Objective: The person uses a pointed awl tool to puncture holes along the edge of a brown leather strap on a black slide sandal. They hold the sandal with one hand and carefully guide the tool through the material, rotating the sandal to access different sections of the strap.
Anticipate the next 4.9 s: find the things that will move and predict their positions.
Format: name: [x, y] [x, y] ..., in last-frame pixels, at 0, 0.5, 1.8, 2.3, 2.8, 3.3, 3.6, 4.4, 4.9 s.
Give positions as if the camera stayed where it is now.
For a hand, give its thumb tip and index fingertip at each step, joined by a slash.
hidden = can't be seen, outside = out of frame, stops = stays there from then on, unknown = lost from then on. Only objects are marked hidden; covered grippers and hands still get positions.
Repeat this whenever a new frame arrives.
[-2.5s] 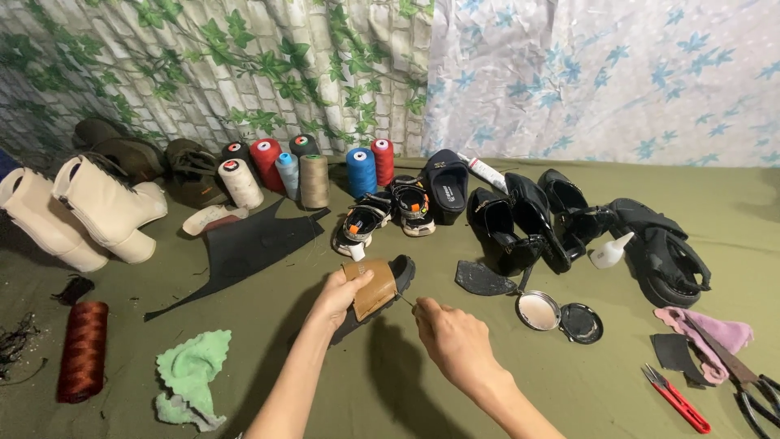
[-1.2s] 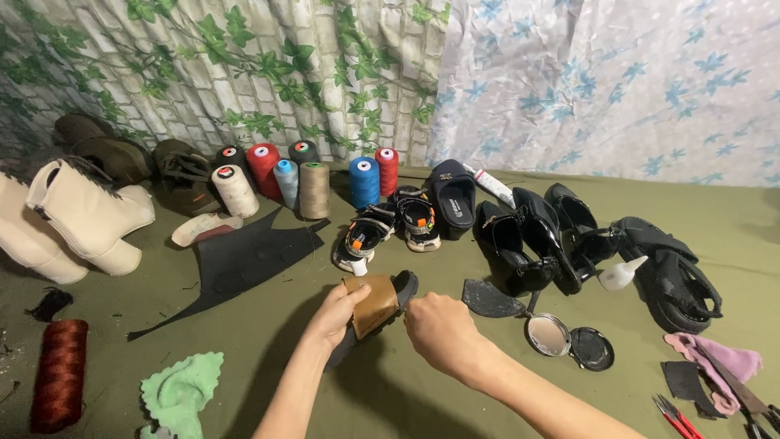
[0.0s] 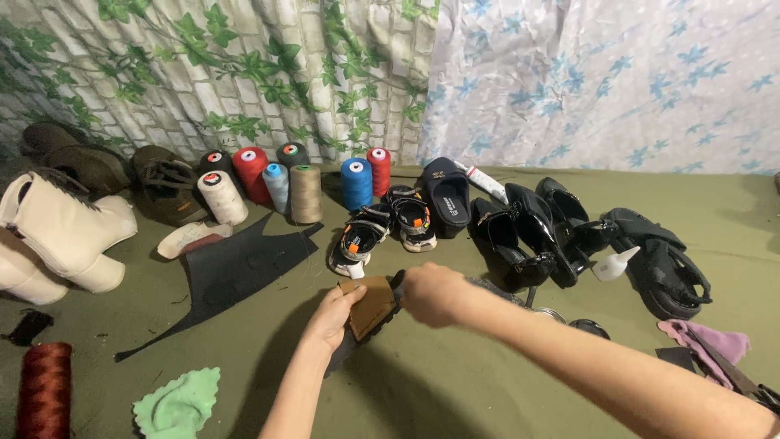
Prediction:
black slide sandal with brown strap: [368, 311] [367, 308] [372, 309] [371, 312] [373, 310] [373, 317] [381, 315] [359, 301] [380, 296]
awl with wooden handle: hidden hidden [404, 304] [404, 305] [406, 310] [408, 316] [424, 353] [417, 369] [427, 362]
left hand: [362, 286]/[362, 286] [361, 285]/[359, 286] [367, 286]/[360, 286] [370, 286]/[362, 287] [360, 289]/[355, 289] [369, 292]/[365, 289] [374, 309]/[377, 295] [331, 339]/[336, 347] [374, 323]/[379, 315]
right hand: [407, 295]/[420, 308] [404, 292]/[418, 305] [408, 299]/[422, 314] [414, 304]/[417, 321] [407, 303]/[419, 315] [419, 326]/[422, 324] [413, 362]/[423, 376] [416, 383]/[415, 377] [412, 366]/[428, 379]

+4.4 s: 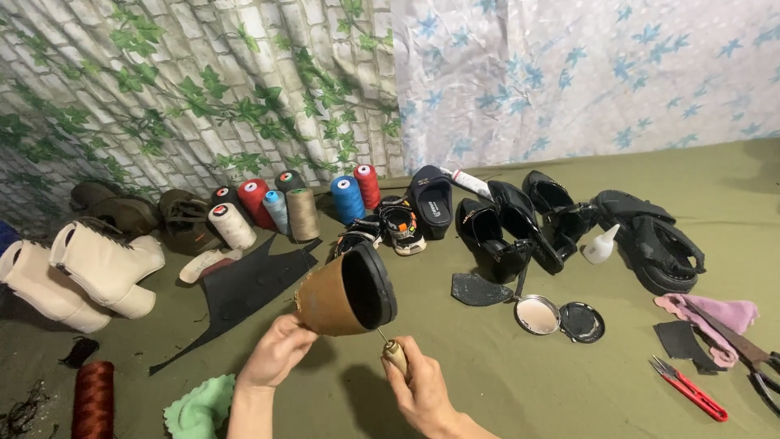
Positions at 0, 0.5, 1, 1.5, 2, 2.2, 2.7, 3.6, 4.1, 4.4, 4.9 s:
black slide sandal with brown strap: [339, 296] [355, 290] [363, 289] [373, 287] [362, 287] [360, 289] [349, 299] [341, 274] [327, 284] [323, 287] [347, 291]
awl with wooden handle: [392, 352] [403, 346] [407, 352] [423, 334] [412, 345] [408, 351] [407, 356] [394, 314] [388, 329] [389, 333] [412, 342]
left hand: [315, 332]/[319, 338] [352, 315]/[354, 306] [347, 325]/[353, 310] [317, 295]/[322, 290] [353, 300]/[358, 297] [351, 305]/[349, 298] [344, 316]/[339, 330] [335, 292]/[330, 303] [314, 302]/[318, 279] [318, 295]/[317, 285] [333, 286]/[356, 283]
right hand: [392, 365]/[391, 360] [389, 350]/[405, 362] [395, 357]/[410, 368] [414, 340]/[413, 352] [398, 350]/[406, 363] [394, 356]/[399, 369] [396, 363]/[397, 377] [380, 321]/[399, 330] [374, 330]/[395, 338] [375, 333]/[390, 341] [396, 344]/[420, 352]

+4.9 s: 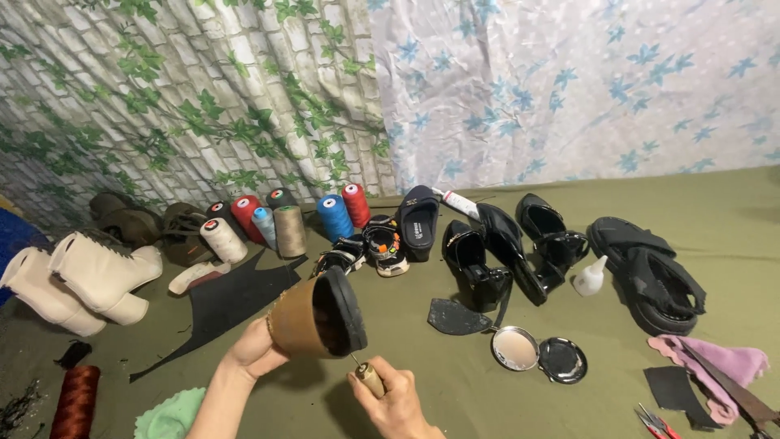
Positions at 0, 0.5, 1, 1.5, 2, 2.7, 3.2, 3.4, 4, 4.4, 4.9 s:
black slide sandal with brown strap: [310, 317] [336, 329] [319, 344] [291, 344] [294, 344] [309, 330] [313, 325] [323, 328] [359, 332] stops
awl with wooden handle: [368, 377] [395, 397] [378, 408] [352, 392] [357, 390] [360, 390] [363, 388] [368, 385] [398, 373] [403, 377] [407, 371]
left hand: [294, 311]/[320, 310] [318, 319]/[343, 311] [296, 311]/[332, 304] [279, 325]/[311, 316] [273, 328]/[307, 324] [278, 332]/[296, 313] [301, 340]/[312, 346] [306, 340]/[306, 357] [366, 343]/[336, 360] [371, 344]/[349, 366] [368, 336]/[342, 362]
right hand: [352, 377]/[375, 388] [378, 397]/[396, 408] [364, 413]/[390, 423] [341, 397]/[365, 401] [344, 396]/[367, 395] [345, 391]/[363, 405] [346, 389]/[362, 403] [352, 384]/[368, 403] [386, 368]/[380, 385] [397, 373]/[398, 389] [401, 379]/[415, 385]

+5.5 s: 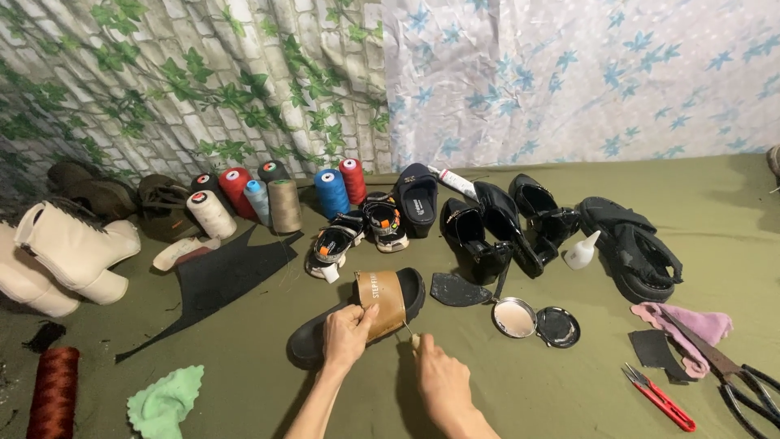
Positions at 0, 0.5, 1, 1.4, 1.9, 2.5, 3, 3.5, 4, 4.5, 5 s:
black slide sandal with brown strap: [369, 310] [368, 308] [367, 305] [368, 307] [369, 306] [368, 304] [370, 301] [365, 291] [364, 306] [367, 316] [352, 326]
awl with wooden handle: [416, 341] [416, 342] [417, 337] [422, 341] [424, 340] [424, 338] [423, 338] [466, 337] [421, 346] [432, 354] [432, 354]
left hand: [375, 308]/[351, 331] [374, 304]/[348, 328] [373, 300]/[347, 324] [376, 304]/[349, 327] [375, 302]/[350, 326] [374, 299]/[349, 323] [373, 296]/[348, 320] [373, 290]/[352, 313] [368, 304]/[337, 322] [351, 310]/[355, 325] [301, 297]/[306, 282]
right hand: [415, 351]/[425, 352] [415, 337]/[405, 352] [419, 332]/[410, 342] [420, 347]/[429, 354] [448, 366]/[436, 340] [424, 349]/[436, 344] [421, 337]/[409, 348] [466, 348]/[471, 343] [419, 356]/[424, 352] [428, 361]/[430, 353] [429, 363]/[430, 357]

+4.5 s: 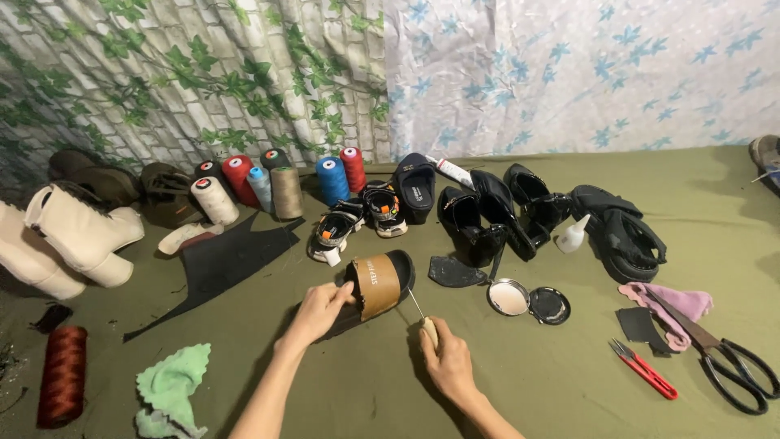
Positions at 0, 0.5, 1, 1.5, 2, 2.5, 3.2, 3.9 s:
black slide sandal with brown strap: [367, 289] [352, 298] stops
left hand: [351, 284]/[354, 300] [303, 274]/[308, 259] [345, 290]/[350, 282] [342, 279]/[340, 283] [340, 275]/[346, 268] [341, 293]/[350, 292] [349, 305]/[354, 310] [345, 295]/[353, 282]

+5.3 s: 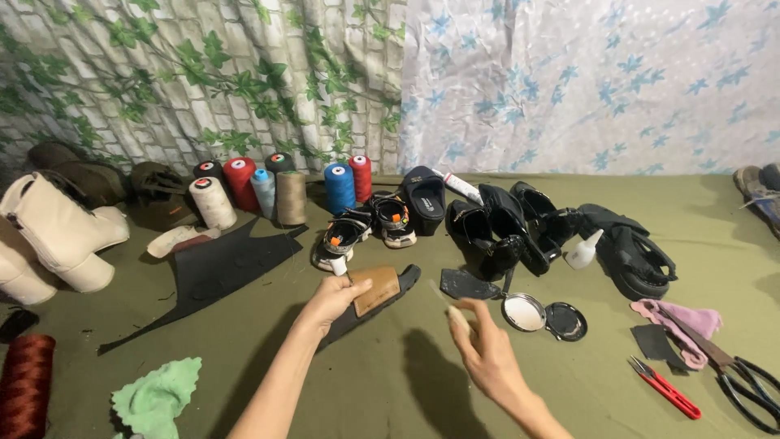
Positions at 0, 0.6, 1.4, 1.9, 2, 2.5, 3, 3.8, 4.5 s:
black slide sandal with brown strap: [367, 299] [363, 294] [361, 291] [362, 290] [362, 289] [360, 287] [357, 283] [361, 285] [370, 290]
awl with wooden handle: [457, 317] [417, 291] [410, 281] [407, 281] [407, 280] hidden hidden hidden [429, 326]
left hand: [369, 283]/[358, 294] [365, 279]/[340, 294] [365, 278]/[340, 294] [364, 276]/[336, 293] [364, 276]/[336, 293] [364, 274]/[336, 292] [366, 270]/[349, 290] [367, 271]/[364, 289] [393, 309]/[386, 308]
right hand: [451, 320]/[450, 313] [424, 299]/[430, 298] [426, 287]/[430, 289] [425, 284]/[430, 284] [424, 284]/[429, 284] [418, 272]/[428, 283] [407, 256]/[417, 257] [399, 261]/[419, 269] [432, 341]/[436, 318]

